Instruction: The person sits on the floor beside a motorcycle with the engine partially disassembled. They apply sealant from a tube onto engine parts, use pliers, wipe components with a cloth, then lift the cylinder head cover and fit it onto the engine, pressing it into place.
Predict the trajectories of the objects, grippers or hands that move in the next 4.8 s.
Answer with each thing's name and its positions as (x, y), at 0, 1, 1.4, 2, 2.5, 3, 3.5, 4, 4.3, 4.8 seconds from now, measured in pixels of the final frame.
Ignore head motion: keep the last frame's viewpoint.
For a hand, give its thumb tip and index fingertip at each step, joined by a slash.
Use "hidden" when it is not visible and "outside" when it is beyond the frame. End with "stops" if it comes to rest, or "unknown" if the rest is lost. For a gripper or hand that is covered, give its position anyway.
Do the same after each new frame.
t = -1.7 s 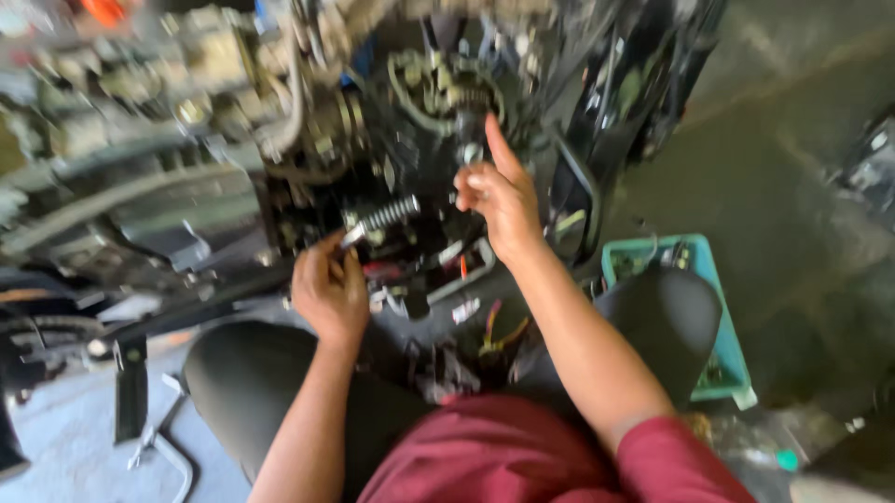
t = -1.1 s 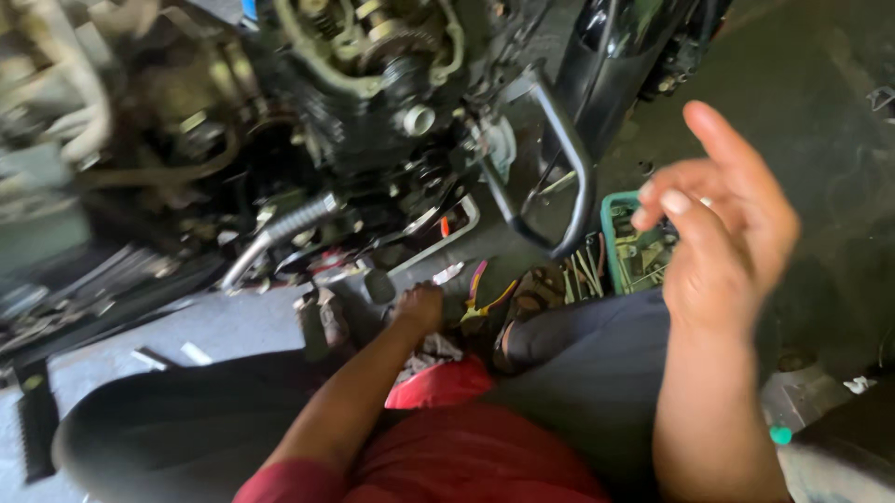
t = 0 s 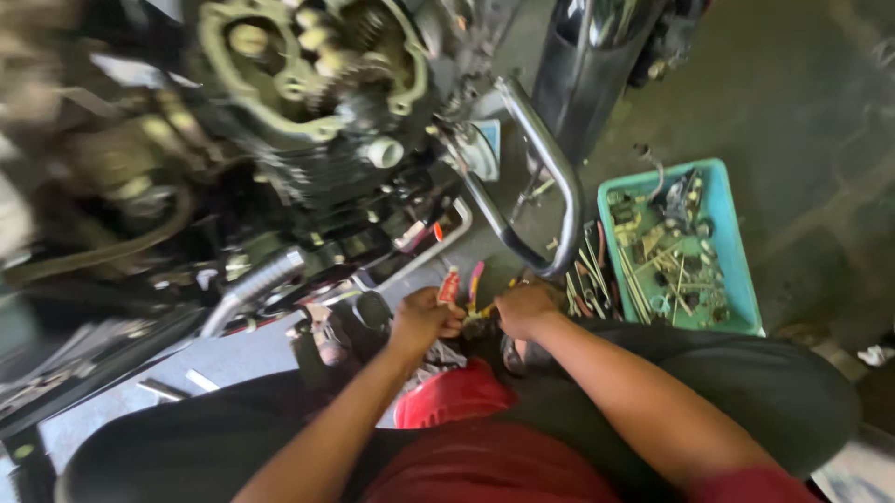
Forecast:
red and white sealant tube: (449, 288) (395, 281) (410, 293) (421, 316) (423, 303) (431, 307) (412, 312) (412, 309) (417, 303) (414, 312)
pliers with pink and yellow handles: (480, 305) (533, 295) (467, 340) (472, 349) (477, 340) (477, 338) (470, 345) stops
left hand: (453, 305)/(456, 301) (387, 291)/(407, 285) (395, 294)/(408, 278) (400, 319)/(412, 301) (405, 310)/(415, 297) (414, 313)/(424, 306) (404, 321)/(408, 322) (407, 315)/(414, 318) (410, 313)/(421, 311) (408, 322)/(416, 321)
right hand: (506, 313)/(503, 307) (563, 327)/(560, 325) (494, 392)/(461, 360) (494, 389)/(472, 369) (494, 380)/(482, 369) (492, 379)/(480, 366) (486, 390)/(465, 364) (479, 391)/(465, 367) (478, 390)/(462, 376) (480, 390)/(462, 363)

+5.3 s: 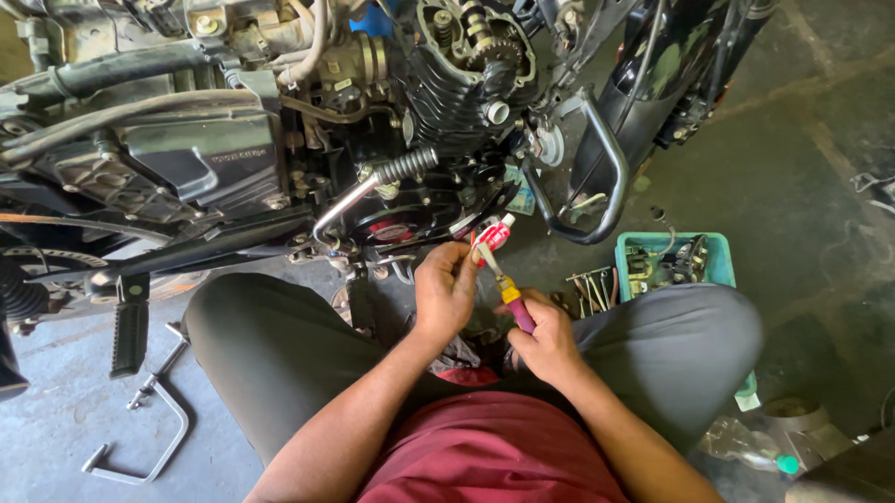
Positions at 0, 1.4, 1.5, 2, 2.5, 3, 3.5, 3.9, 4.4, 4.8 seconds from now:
pliers with pink and yellow handles: (510, 292) (524, 286) (521, 288) (525, 289) (521, 289) (527, 290) (528, 296) stops
left hand: (477, 252)/(474, 257) (474, 253)/(467, 258) (475, 256)/(468, 258) (476, 259)/(469, 261) (481, 263)/(474, 264) (481, 264)/(476, 265) (469, 250)/(461, 253) (464, 250)/(460, 244) (461, 247)/(462, 236) (463, 250)/(467, 235)
right hand: (517, 329)/(503, 309) (534, 322)/(521, 293) (532, 321)/(520, 293) (534, 324)/(520, 302) (527, 325)/(512, 293) (532, 320)/(521, 302) (536, 338)/(512, 302) (535, 342)/(506, 306) (546, 347)/(507, 320) (543, 349)/(523, 337)

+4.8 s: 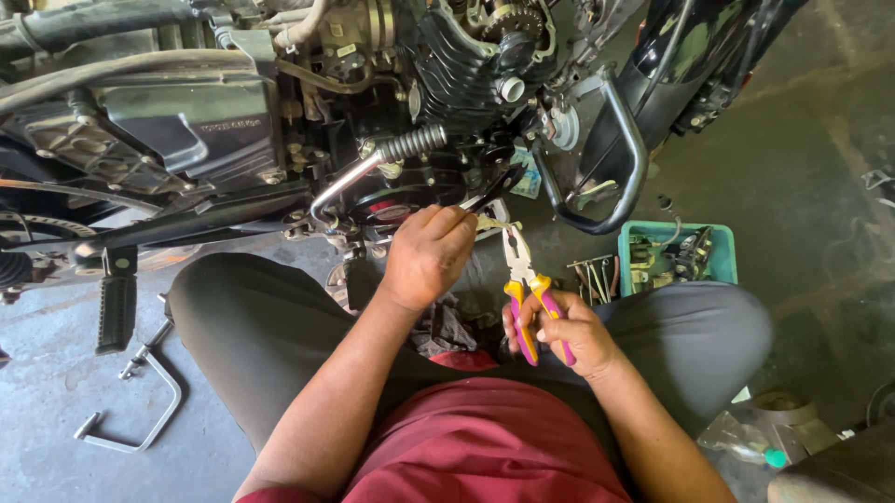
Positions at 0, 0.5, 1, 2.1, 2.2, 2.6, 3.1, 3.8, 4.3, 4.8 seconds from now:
pliers with pink and yellow handles: (527, 285) (519, 291) (520, 289) (522, 291) (521, 291) (516, 286) (503, 287) (518, 274) stops
left hand: (470, 234)/(475, 219) (464, 221)/(457, 215) (479, 235)/(474, 234) (482, 243)/(476, 244) (484, 244)/(478, 245) (482, 235)/(477, 236) (471, 228)/(467, 235) (467, 222)/(464, 227) (474, 230)/(473, 230) (479, 231)/(477, 237)
right hand: (546, 337)/(526, 324) (546, 345)/(500, 309) (557, 347)/(498, 307) (557, 346)/(510, 320) (554, 349)/(516, 324) (552, 340)/(505, 315) (506, 304)/(513, 307) (531, 308)/(513, 276) (523, 308)/(513, 292) (529, 306)/(520, 291)

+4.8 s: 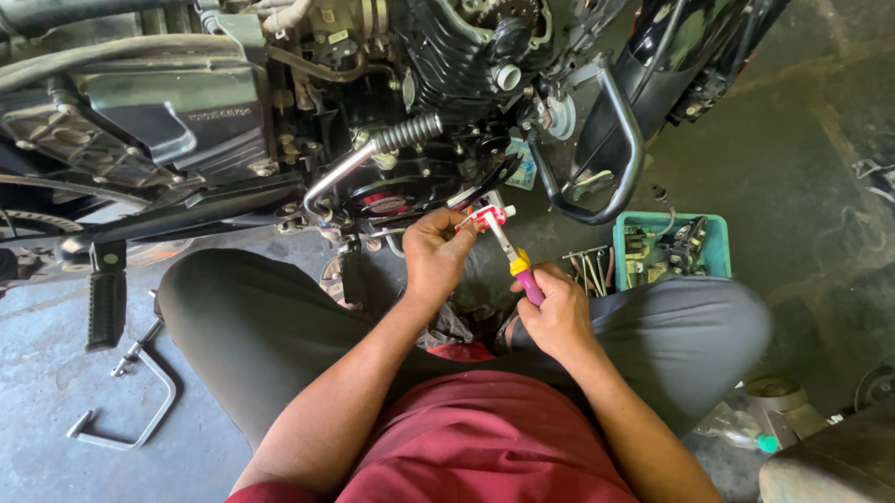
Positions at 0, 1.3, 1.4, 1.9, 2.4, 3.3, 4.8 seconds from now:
red and white sealant tube: (488, 218) (497, 212) (491, 213) (496, 241) (483, 255) (493, 260) (482, 241)
pliers with pink and yellow handles: (519, 264) (497, 305) (496, 297) stops
left hand: (476, 223)/(475, 229) (480, 221)/(473, 218) (472, 220)/(464, 219) (472, 240)/(465, 237) (478, 249)/(469, 241) (483, 238)/(475, 242) (468, 239)/(461, 245)
right hand: (527, 298)/(517, 284) (482, 309)/(506, 299) (504, 266)/(506, 264) (496, 260)/(494, 229) (485, 297)/(486, 279) (546, 252)/(506, 242) (542, 277)/(513, 266)

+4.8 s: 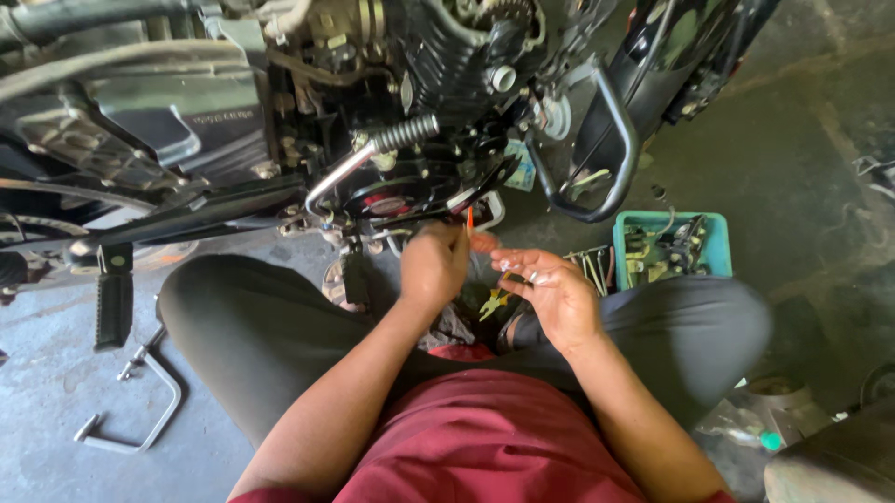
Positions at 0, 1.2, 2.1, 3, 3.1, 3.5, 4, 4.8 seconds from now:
red and white sealant tube: (482, 243) (465, 266) stops
left hand: (468, 240)/(461, 247) (513, 300)/(511, 291) (494, 303)/(499, 282) (445, 294)/(443, 287) (446, 297)/(441, 289) (448, 304)/(443, 291) (460, 305)/(464, 296) (454, 305)/(450, 294)
right hand: (541, 277)/(513, 266) (475, 92)/(547, 15) (480, 106)/(530, 38) (483, 92)/(521, 32) (479, 95)/(524, 32) (469, 96)/(533, 9) (482, 92)/(498, 13) (485, 88)/(494, 22)

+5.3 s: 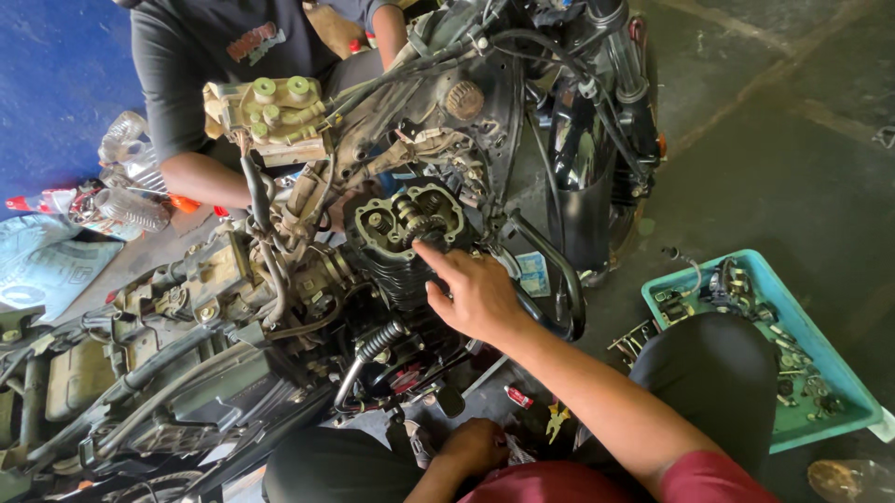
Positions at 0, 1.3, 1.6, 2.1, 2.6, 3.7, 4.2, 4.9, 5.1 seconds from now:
left hand: (504, 455)/(499, 443) (507, 456)/(506, 448) (507, 456)/(505, 447) (507, 454)/(501, 442) (512, 449)/(506, 439) (518, 451)/(515, 440) (522, 449)/(522, 439) (517, 453)/(514, 442) (514, 448)/(512, 437)
right hand: (432, 285)/(420, 244) (458, 275)/(453, 245) (446, 276)/(448, 235) (437, 290)/(451, 235) (430, 294)/(450, 231) (443, 289)/(426, 240) (431, 289)/(416, 247) (459, 285)/(459, 230) (436, 306)/(452, 242)

